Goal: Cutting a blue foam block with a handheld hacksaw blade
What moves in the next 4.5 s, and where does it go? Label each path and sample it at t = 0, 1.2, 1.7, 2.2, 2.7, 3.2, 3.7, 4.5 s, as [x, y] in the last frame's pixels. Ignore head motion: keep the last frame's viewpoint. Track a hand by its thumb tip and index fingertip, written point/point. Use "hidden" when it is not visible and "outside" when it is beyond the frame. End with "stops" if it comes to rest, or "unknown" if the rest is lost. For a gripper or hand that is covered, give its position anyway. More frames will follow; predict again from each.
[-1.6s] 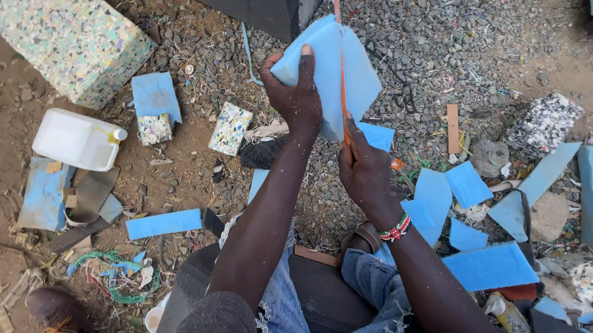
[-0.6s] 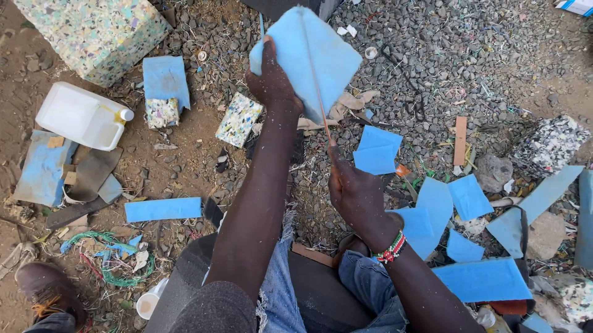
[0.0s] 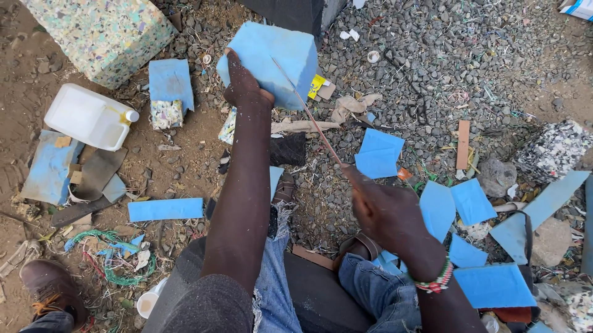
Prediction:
blue foam block: [271, 63] [409, 156] [404, 102] [395, 102] [390, 107] [378, 87] [354, 64] [370, 83]
orange hacksaw blade: [306, 109] [452, 113] [539, 80] [419, 58] [407, 62] [386, 66] [364, 71] [380, 75]
left hand: [229, 49]/[233, 79] [396, 173]/[419, 116] [397, 124]/[372, 92] [368, 113]/[371, 94] [364, 118]/[378, 100] [353, 104]/[360, 79] [339, 85]/[325, 57] [353, 107]/[349, 72]
right hand: [354, 197]/[345, 166] [448, 149]/[446, 148] [466, 131]/[473, 138] [433, 139]/[428, 147] [428, 140]/[423, 151] [414, 142]/[411, 154] [402, 148]/[403, 159] [412, 147]/[407, 159]

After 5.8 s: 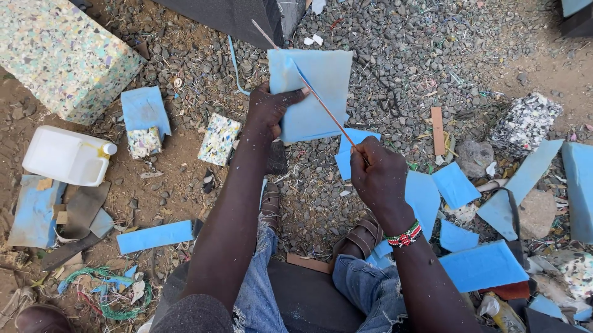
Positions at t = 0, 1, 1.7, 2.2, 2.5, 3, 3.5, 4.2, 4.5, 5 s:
blue foam block: [311, 93] [326, 88] [282, 62] [243, 51] [382, 125] [404, 166] [392, 123] [365, 90] [379, 109] [364, 95]
orange hacksaw blade: [309, 88] [320, 77] [332, 101] [402, 94] [516, 59] [549, 69] [523, 51] [343, 52] [355, 59] [348, 64]
left hand: [315, 88]/[295, 84] [302, 61]/[307, 87] [245, 43]/[266, 55] [198, 38]/[239, 50] [351, 94]/[378, 121] [362, 131]/[377, 155] [390, 145]/[354, 104] [352, 118]/[339, 85] [370, 146]/[356, 95] [359, 120]/[337, 79]
right hand: [358, 146]/[356, 158] [365, 146]/[365, 157] [386, 146]/[385, 153] [446, 147]/[441, 146] [446, 117]/[448, 124] [479, 125]/[474, 132] [467, 114]/[461, 120] [378, 137]/[374, 152] [383, 136]/[380, 152] [376, 138]/[376, 154]

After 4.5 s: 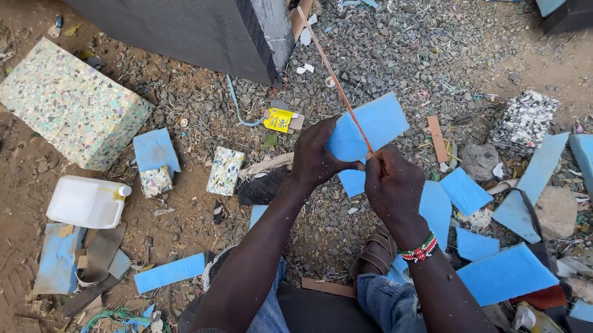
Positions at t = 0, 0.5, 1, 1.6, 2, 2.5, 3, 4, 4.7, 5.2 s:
blue foam block: [367, 128] [351, 116] [311, 108] [270, 99] [366, 135] [335, 126] [359, 139] [288, 117] [269, 116] [298, 100]
orange hacksaw blade: [337, 85] [332, 91] [311, 108] [403, 77] [446, 65] [386, 81] [365, 82] [290, 118] [281, 139] [310, 121]
left hand: [364, 163]/[343, 117] [349, 140]/[324, 104] [301, 98]/[282, 97] [241, 86]/[250, 104] [317, 111]/[326, 119] [308, 106]/[298, 110] [342, 119]/[329, 117] [245, 101]/[244, 109] [224, 101]/[236, 110] [302, 100]/[299, 121]
right hand: [374, 152]/[373, 167] [369, 154]/[370, 170] [360, 161]/[365, 175] [418, 142]/[413, 150] [421, 136]/[414, 147] [384, 145]/[381, 152] [372, 146]/[371, 123] [320, 190]/[308, 165] [316, 202]/[301, 177] [335, 177]/[336, 177]

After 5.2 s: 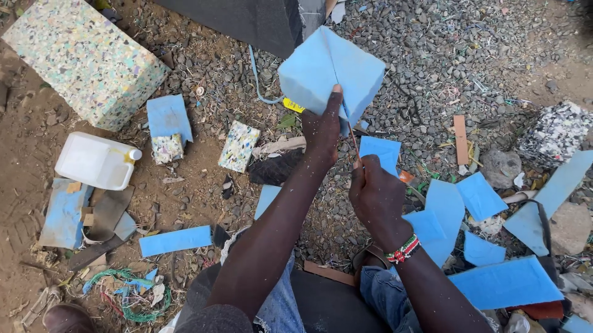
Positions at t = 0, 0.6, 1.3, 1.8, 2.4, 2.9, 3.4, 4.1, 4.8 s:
blue foam block: [332, 79] [349, 86] [304, 70] [338, 83] [355, 101] [383, 120] [365, 118] [340, 111] [310, 89]
orange hacksaw blade: [341, 104] [355, 99] [318, 114] [344, 97] [356, 108] [370, 92] [361, 103] [340, 111] [317, 106]
left hand: [338, 80]/[328, 102] [350, 92]/[335, 116] [299, 68]/[315, 103] [335, 82]/[338, 113] [345, 130]/[340, 91] [366, 138]/[360, 102] [371, 114]/[342, 88] [344, 97]/[324, 81] [295, 67]/[272, 64]
right hand: [359, 165]/[359, 165] [366, 158]/[366, 165] [349, 181]/[351, 179] [368, 157]/[369, 165] [379, 157]/[378, 180] [389, 149]/[385, 156] [389, 155]/[379, 136] [380, 167]/[370, 147] [363, 173]/[355, 149]

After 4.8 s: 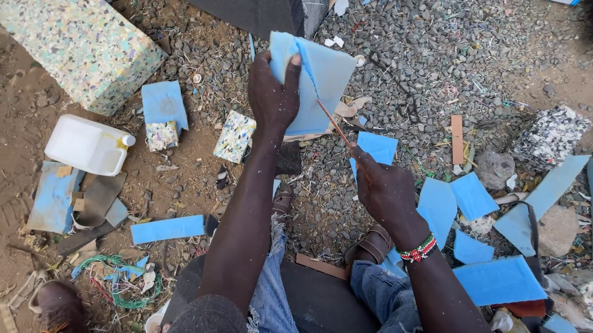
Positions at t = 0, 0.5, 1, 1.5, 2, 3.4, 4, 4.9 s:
blue foam block: [310, 81] [355, 111] [312, 83] [336, 89] [279, 67] [386, 106] [386, 109] [332, 71]
orange hacksaw blade: [317, 99] [341, 106] [321, 102] [338, 104] [320, 100] [455, 65] [473, 61] [337, 64]
left hand: [296, 57]/[273, 54] [359, 102]/[337, 81] [310, 59]/[274, 53] [337, 90]/[306, 64] [272, 54]/[221, 43] [329, 69]/[355, 79] [372, 88]/[354, 81] [312, 61]/[294, 79]
right hand: [359, 169]/[353, 145] [368, 158]/[358, 139] [365, 165]/[359, 150] [374, 153]/[372, 155] [386, 156]/[380, 155] [448, 126]/[439, 130] [450, 124]/[440, 134] [361, 149]/[362, 159]

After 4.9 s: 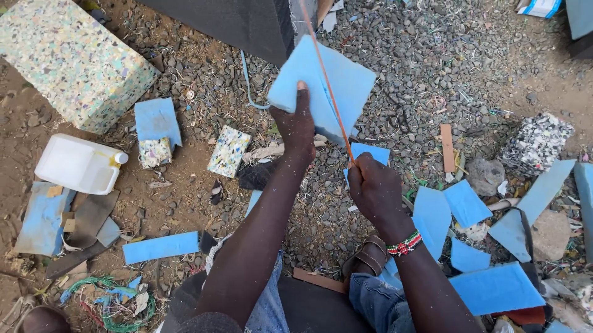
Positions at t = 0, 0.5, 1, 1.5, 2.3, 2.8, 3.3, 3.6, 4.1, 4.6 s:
blue foam block: [322, 88] [350, 102] [376, 121] [330, 97] [236, 71] [331, 100] [362, 114] [360, 109] [288, 74] [372, 118]
orange hacksaw blade: [327, 81] [352, 85] [386, 71] [335, 99] [318, 139] [344, 75] [382, 75] [341, 89] [326, 125] [356, 99]
left hand: [303, 80]/[286, 96] [336, 94]/[308, 100] [373, 121]/[326, 106] [311, 91]/[280, 101] [193, 75]/[215, 76] [314, 84]/[310, 104] [337, 101]/[326, 113] [325, 101]/[337, 115] [245, 86]/[271, 95] [330, 106]/[347, 121]
right hand: [354, 163]/[355, 173] [369, 156]/[368, 170] [389, 149]/[392, 163] [349, 161]/[350, 174] [383, 195]/[380, 196] [376, 157]/[367, 165] [401, 146]/[391, 149] [386, 149]/[385, 153] [383, 153]/[384, 155] [393, 156]/[396, 159]

